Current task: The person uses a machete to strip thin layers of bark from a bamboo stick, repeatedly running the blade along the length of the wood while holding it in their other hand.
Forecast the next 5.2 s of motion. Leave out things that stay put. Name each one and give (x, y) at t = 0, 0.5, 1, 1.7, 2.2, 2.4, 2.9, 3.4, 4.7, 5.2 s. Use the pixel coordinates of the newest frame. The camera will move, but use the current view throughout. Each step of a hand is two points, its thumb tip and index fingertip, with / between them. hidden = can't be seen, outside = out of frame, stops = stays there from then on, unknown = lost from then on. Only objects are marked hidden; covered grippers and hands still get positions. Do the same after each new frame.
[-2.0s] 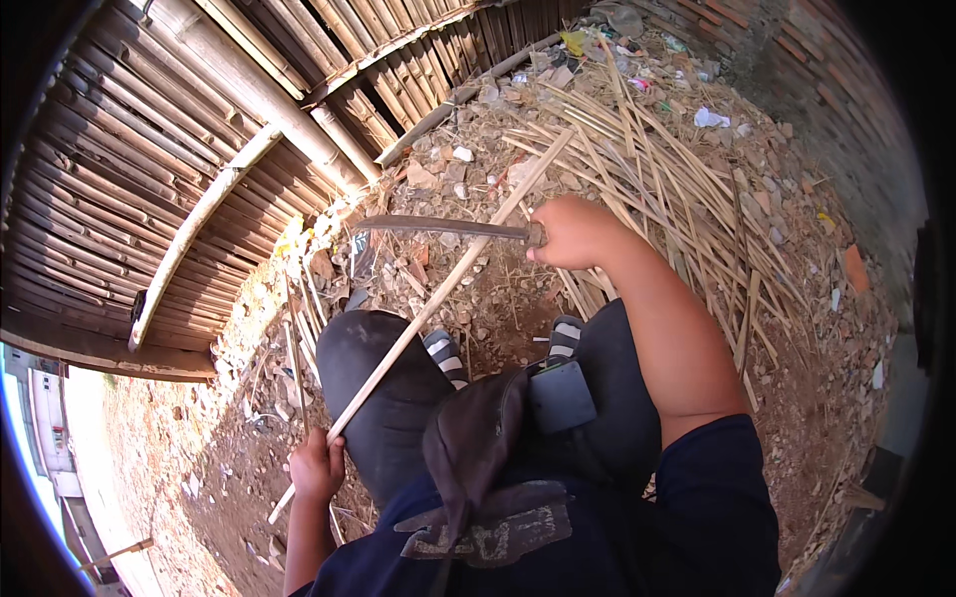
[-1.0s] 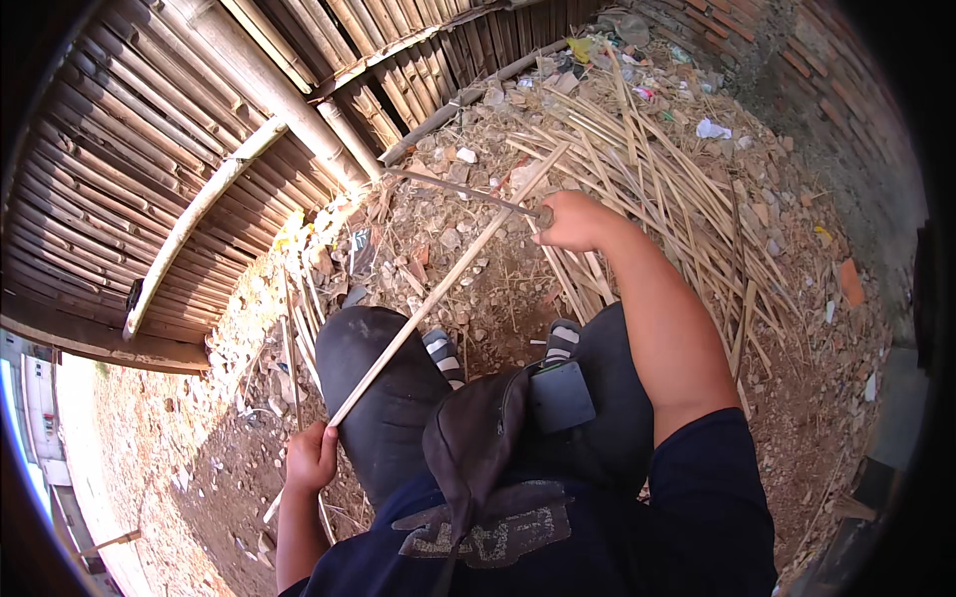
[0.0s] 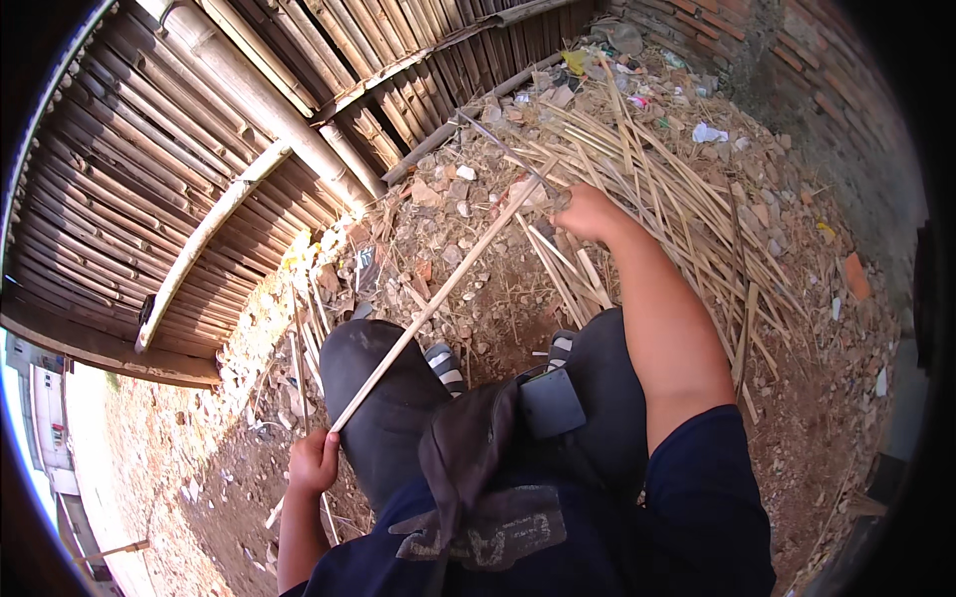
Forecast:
machete: (512, 155) (508, 158) (488, 163) (436, 243) (438, 236) (458, 204) (459, 202) (444, 223) (450, 209) (443, 210)
right hand: (553, 220)/(560, 212) (547, 224)/(555, 215) (537, 230)/(543, 217) (511, 271)/(512, 249) (521, 264)/(515, 250) (526, 249)/(527, 231) (532, 257)/(530, 243) (527, 253)/(522, 243) (527, 244)/(521, 226) (520, 251)/(513, 225)

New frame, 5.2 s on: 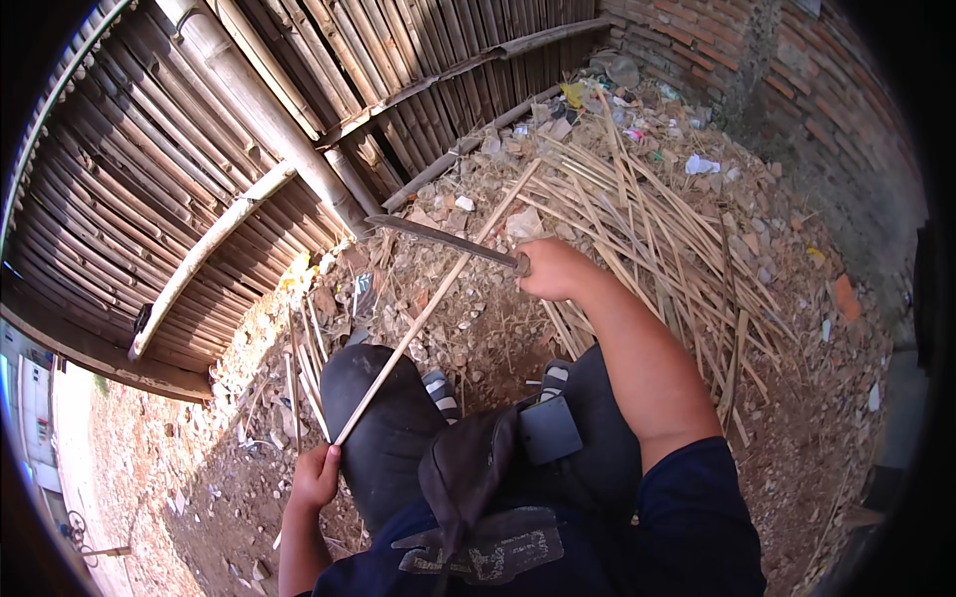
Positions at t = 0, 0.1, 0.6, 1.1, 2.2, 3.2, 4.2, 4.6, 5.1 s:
machete: (450, 240) (449, 242) (450, 240) (449, 241) (452, 238) (450, 235) (463, 242) (446, 252) (449, 269)
right hand: (522, 283)/(516, 258) (525, 283)/(517, 260) (524, 281)/(518, 261) (524, 281)/(522, 266) (519, 285)/(524, 268) (519, 284)/(519, 259) (530, 282)/(530, 265) (527, 286)/(522, 269) (530, 293)/(529, 277)

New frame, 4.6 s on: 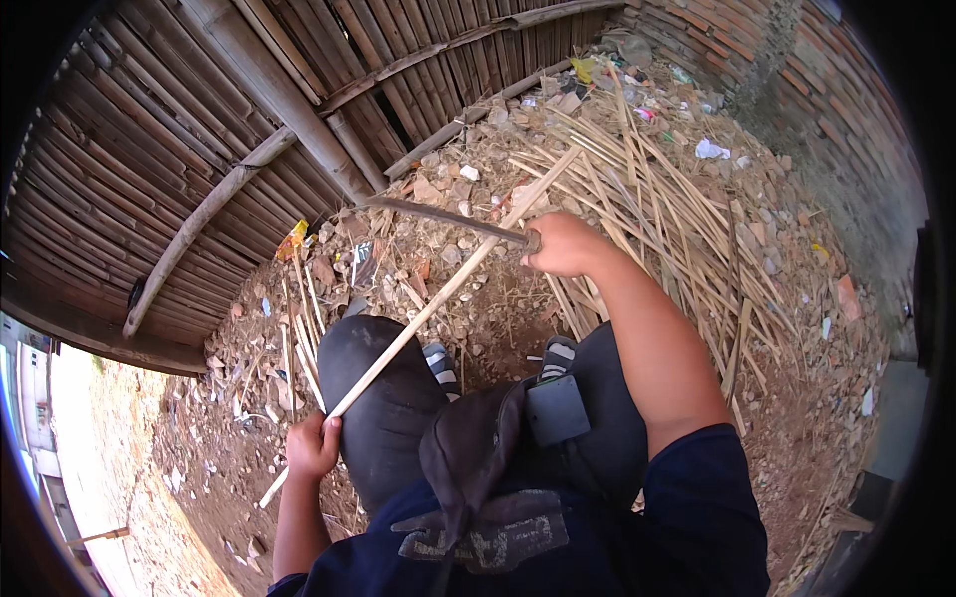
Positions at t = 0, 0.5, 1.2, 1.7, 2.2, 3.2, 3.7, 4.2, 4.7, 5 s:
machete: (454, 219) (456, 237) (518, 157) (526, 153) (581, 141) (682, 196) (711, 369) (703, 389) (682, 400) (651, 424)
long pale bamboo strip: (420, 318) (422, 317) (415, 317) (417, 319) (303, 300) hidden hidden hidden hidden hidden
short wide bamboo slat: (739, 346) (739, 346) (739, 346) (739, 346) (739, 346) (739, 346) (739, 346) (735, 366) (718, 382) (705, 389)
left hand: (335, 418)/(322, 435) (334, 418)/(321, 435) (335, 415)/(322, 432) (336, 412)/(321, 430) (284, 443)/(284, 462) (368, 466)/(363, 466) (381, 434)/(375, 435) stops
right hand: (538, 258)/(533, 240) (540, 265)/(540, 249) (557, 227)/(561, 219) (565, 225)/(572, 215) (597, 210)/(608, 200) (661, 233)/(670, 232) (691, 411)/(703, 413) (684, 430)/(694, 432) (676, 446)/(684, 440) (663, 465)/(667, 454)

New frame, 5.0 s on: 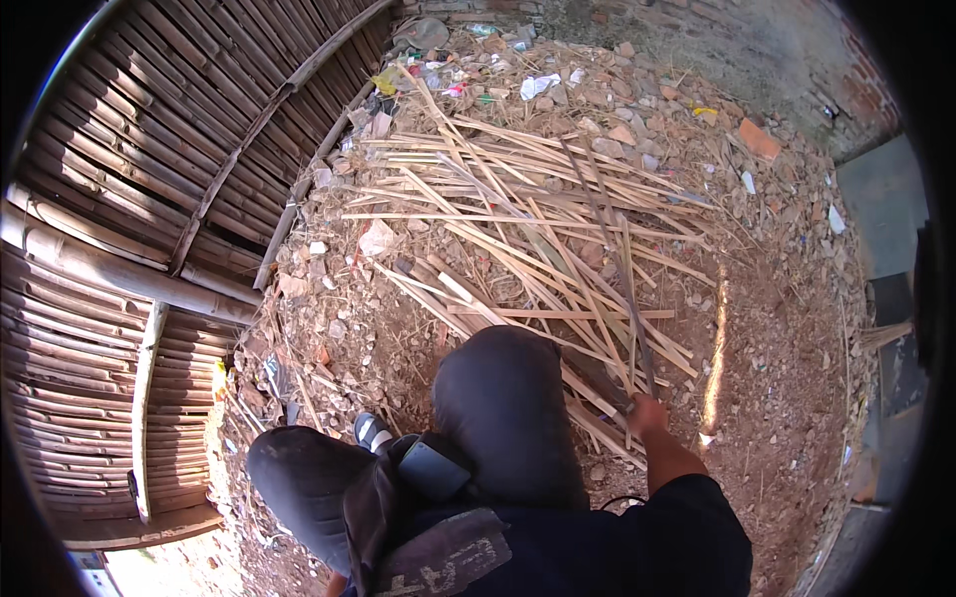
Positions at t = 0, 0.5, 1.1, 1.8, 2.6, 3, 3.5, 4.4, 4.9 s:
machete: (602, 382) (617, 361) (614, 383) (663, 416) (640, 356) (510, 302) (486, 243) (528, 265) (503, 270)
short wide bamboo slat: (630, 328) (627, 330) (628, 275) stops
left hand: (370, 509)/(368, 512) (373, 498)/(372, 500) (360, 494)/(362, 496) (295, 495)/(302, 495) (282, 484)/(287, 483) (285, 455)/(281, 448) (385, 408)/(395, 400) (380, 400)/(390, 393) (381, 402)/(389, 391)
right hand: (636, 413)/(635, 400) (638, 406)/(643, 393) (642, 418)/(646, 410) (695, 459)/(701, 449) (655, 407)/(660, 392) (563, 329)/(563, 309) (525, 274)/(528, 257) (539, 269)/(540, 261) (549, 278)/(547, 271)

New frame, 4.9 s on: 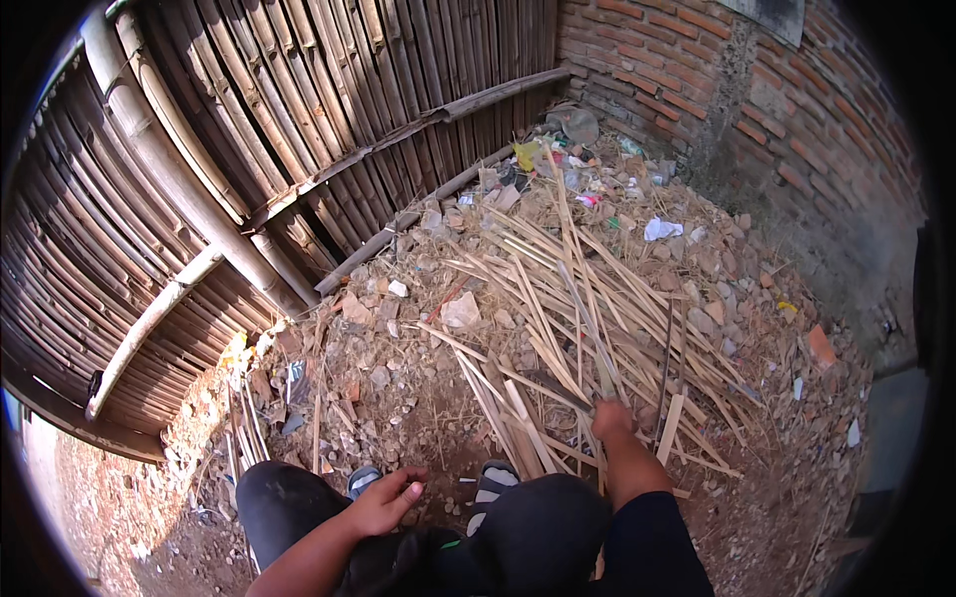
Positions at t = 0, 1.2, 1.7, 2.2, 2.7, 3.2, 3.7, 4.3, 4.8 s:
machete: (565, 396) (597, 423) (627, 439) (643, 445) (517, 457) (400, 418) (323, 434) (641, 288) (528, 358)
long flat bamboo strip: hidden (566, 377) (555, 377) (518, 337) (339, 455) (345, 543) (335, 545) (275, 347) (373, 418)
long dark bamboo strip: (665, 370) (663, 388) (665, 380) (680, 355) (742, 588) (791, 431) (737, 516) hidden hidden
left hand: (418, 486)/(424, 475) (431, 491)/(432, 473) (430, 496)/(429, 472) (398, 526)/(388, 485) (293, 502)/(254, 465) (280, 559)/(261, 555) (269, 582)/(255, 586) (233, 544)/(236, 559) (284, 568)/(283, 582)
right hand: (603, 422)/(602, 413) (610, 464)/(622, 456) (622, 479)/(631, 472) (643, 481)/(655, 465) (590, 529)/(603, 500) (514, 485)/(525, 457) (439, 477)/(445, 447) (612, 391)/(623, 387) (523, 420)/(547, 395)

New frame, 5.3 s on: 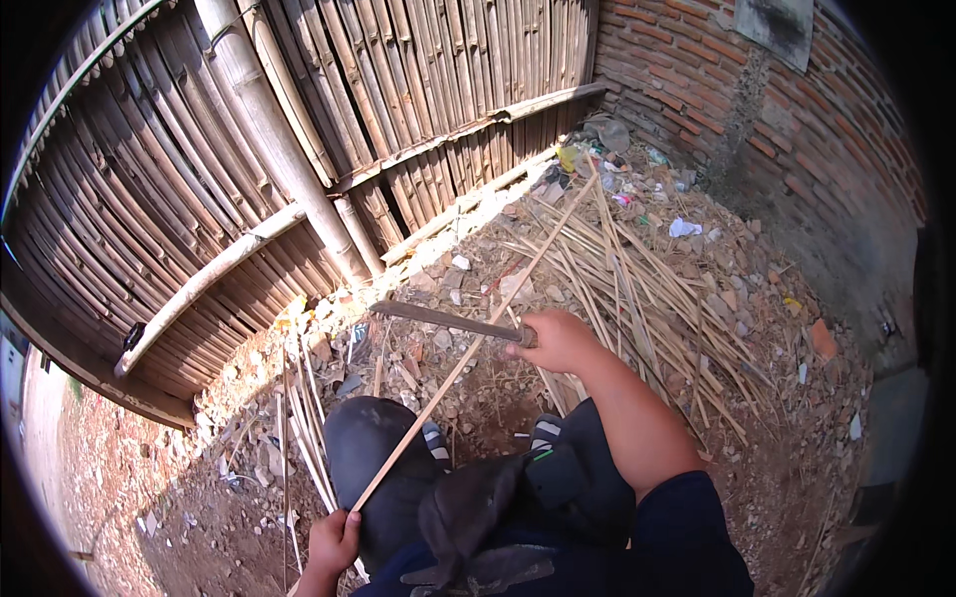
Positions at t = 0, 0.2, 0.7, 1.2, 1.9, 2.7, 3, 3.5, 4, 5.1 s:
machete: (453, 321) (446, 345) (442, 347) (444, 356) (463, 307) (457, 339) (455, 335) (447, 341) stops
long flat bamboo strip: (456, 373) (458, 385) (457, 388) (447, 392) (450, 374) (452, 386) stops
right hand: (511, 351)/(527, 333) (520, 361)/(527, 343) (520, 361)/(524, 339) (520, 364)/(522, 347) (518, 356)/(520, 335) (522, 364)/(521, 340) (520, 362)/(520, 341) (512, 367)/(516, 346) stops

